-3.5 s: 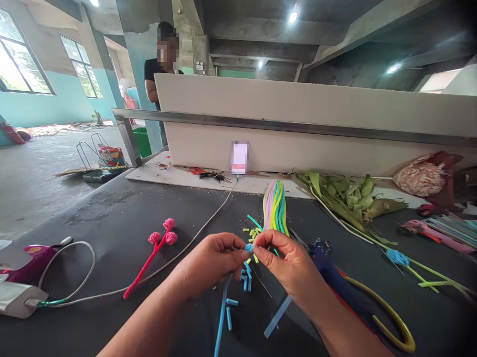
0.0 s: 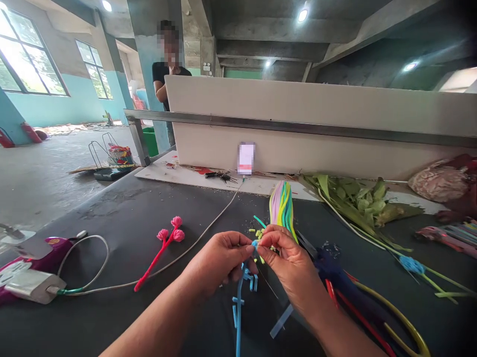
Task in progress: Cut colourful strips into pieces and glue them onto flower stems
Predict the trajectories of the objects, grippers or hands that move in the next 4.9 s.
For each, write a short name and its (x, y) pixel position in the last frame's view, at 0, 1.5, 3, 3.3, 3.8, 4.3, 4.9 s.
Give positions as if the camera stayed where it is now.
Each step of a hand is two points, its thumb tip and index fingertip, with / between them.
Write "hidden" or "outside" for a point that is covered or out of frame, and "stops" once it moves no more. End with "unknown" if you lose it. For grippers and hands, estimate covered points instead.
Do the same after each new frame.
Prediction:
long blue pipe cleaner stem: (239, 296) (238, 297) (234, 287) (235, 288) (236, 287) (240, 286) (246, 294)
left hand: (256, 246)/(255, 256) (257, 247)/(256, 256) (251, 240)/(248, 248) (252, 241)/(247, 250) (249, 238)/(245, 245) (249, 235)/(245, 240) (256, 244)/(250, 244)
right hand: (258, 246)/(261, 250) (262, 241)/(258, 239) (250, 246)/(255, 249) (251, 245)/(255, 248) (257, 242)/(257, 242) (257, 243)/(257, 244) (257, 247)/(257, 254)

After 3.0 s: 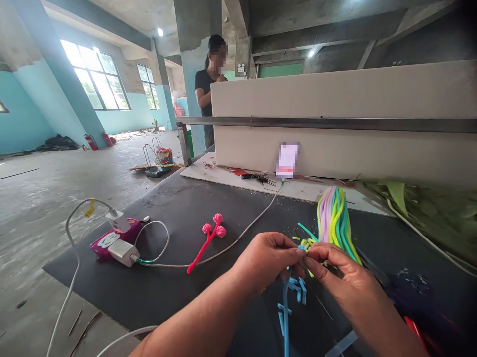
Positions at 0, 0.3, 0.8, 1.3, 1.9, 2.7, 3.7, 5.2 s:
long blue pipe cleaner stem: (285, 297) (286, 298) (289, 298) (293, 297) (301, 309) (303, 312) (302, 309) (307, 311)
short blue pipe cleaner piece: (303, 249) (303, 249) (310, 248) (308, 250) (308, 255) stops
left hand: (307, 251)/(301, 259) (307, 252)/(300, 260) (303, 248)/(297, 255) (304, 245)/(296, 250) (311, 257)/(302, 255) (315, 261)/(307, 259) (315, 259)/(309, 259) (313, 260)/(316, 265)
right hand: (304, 257)/(307, 261) (304, 257)/(306, 260) (310, 254)/(308, 254) (311, 255)/(309, 256) (312, 260)/(310, 268) stops

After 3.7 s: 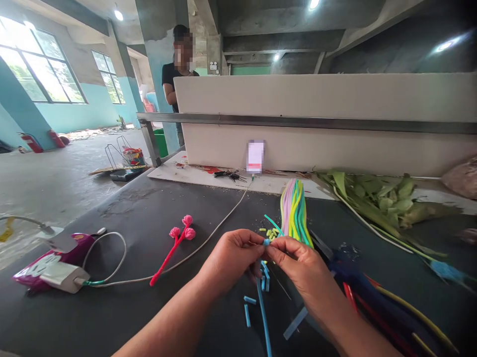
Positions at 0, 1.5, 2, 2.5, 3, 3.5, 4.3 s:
long blue pipe cleaner stem: (260, 296) (265, 296) (263, 301) (263, 302) (269, 303) (256, 307) (261, 302)
short blue pipe cleaner piece: (268, 243) (270, 243) (270, 247) (270, 247) (267, 244) (256, 239) (253, 232)
left hand: (271, 246)/(267, 247) (270, 248)/(273, 251) (277, 253)/(269, 260) (274, 251)/(271, 266) (271, 250)/(270, 250) (262, 243)/(261, 246) (261, 239)/(261, 235)
right hand: (268, 246)/(268, 254) (269, 246)/(269, 254) (271, 252)/(275, 261) (272, 250)/(275, 263) (284, 238)/(282, 239) (348, 286)/(339, 275) unknown

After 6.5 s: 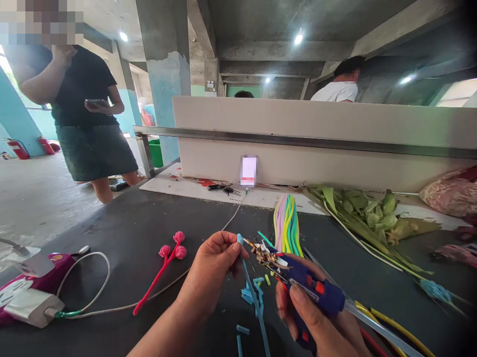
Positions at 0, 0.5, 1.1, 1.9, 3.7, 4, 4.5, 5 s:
long blue pipe cleaner stem: (254, 294) (253, 294) (253, 295) (243, 311) (248, 315) (261, 316) (261, 308) (257, 303)
blue hot glue gun: (307, 283) (304, 281) (300, 280) (332, 275) (334, 292) (291, 249) (292, 247) (289, 246)
short blue pipe cleaner piece: (240, 239) (240, 239) (238, 237) (244, 245) (240, 240) (246, 245) (253, 249) (254, 250)
left hand: (243, 243)/(239, 247) (242, 241)/(239, 246) (242, 241)/(237, 246) (247, 249)/(244, 260) (240, 242)/(238, 251) (246, 247)/(243, 254) (253, 253)/(249, 256) (253, 255)/(249, 257)
right hand: (291, 282)/(280, 264) (289, 282)/(279, 262) (290, 281)/(282, 263) (312, 274)/(317, 245) (299, 295)/(319, 252) (263, 250)/(287, 220) (264, 250)/(285, 221) (262, 250)/(283, 221)

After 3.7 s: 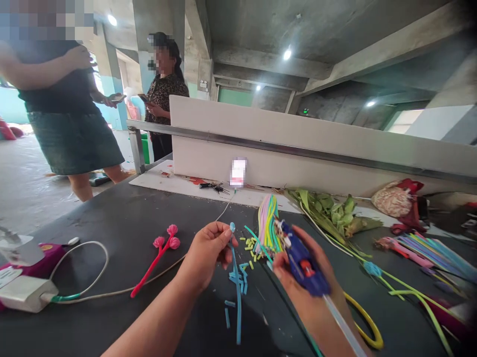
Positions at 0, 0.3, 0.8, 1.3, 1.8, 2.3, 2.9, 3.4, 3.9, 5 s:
long blue pipe cleaner stem: (238, 284) (248, 281) (248, 277) (245, 274) (244, 274) (244, 276) (246, 283) (241, 286) stops
blue hot glue gun: (300, 260) (273, 232) (274, 231) (271, 231) (269, 230) (270, 231) (271, 234) (278, 234) (276, 234) (280, 231)
short blue pipe cleaner piece: (233, 227) (238, 230) (243, 234) (244, 235) (244, 234) (243, 234) (244, 235) (249, 243) stops
left hand: (233, 228)/(230, 236) (238, 231)/(235, 238) (243, 237)/(239, 239) (243, 239)/(240, 241) (243, 239)/(240, 241) (243, 237)/(240, 243) (244, 235)/(242, 248) (247, 243)/(246, 255) (250, 246)/(247, 250) (249, 246)/(245, 253)
right hand: (276, 265)/(292, 234) (251, 233)/(271, 211) (252, 233)/(269, 212) (251, 234)/(268, 213) (249, 233)/(261, 216) (250, 231)/(265, 213) (252, 239)/(267, 211) (256, 238)/(271, 209) (257, 237)/(270, 208) (261, 232)/(273, 210)

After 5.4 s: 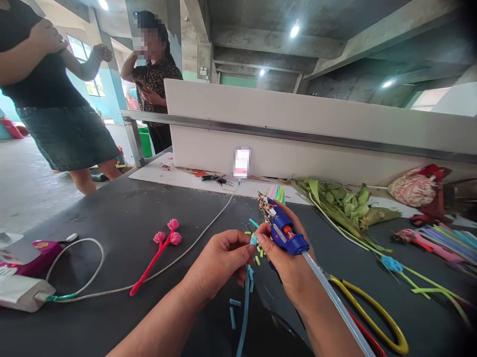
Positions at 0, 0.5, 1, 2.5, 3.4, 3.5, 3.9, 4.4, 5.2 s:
long blue pipe cleaner stem: (247, 295) (247, 295) (257, 294) (253, 289) (250, 290) (250, 290) (249, 293) (250, 299) (249, 301)
blue hot glue gun: (283, 228) (280, 228) (295, 224) (277, 229) (273, 228) (274, 228) (274, 229) (281, 229) (274, 228)
short blue pipe cleaner piece: (253, 240) (253, 240) (248, 238) (241, 229) (248, 236) stops
left hand: (258, 246)/(252, 253) (257, 246)/(255, 256) (255, 246)/(258, 255) (245, 232)/(241, 240) (249, 243)/(243, 244) (248, 244)/(243, 244) stops
right hand: (261, 232)/(275, 204) (259, 232)/(272, 204) (273, 225)/(288, 203) (258, 232)/(269, 206) (256, 233)/(263, 211) (256, 234)/(263, 211) (256, 234)/(262, 213) (262, 232)/(269, 209) (256, 234)/(265, 210)

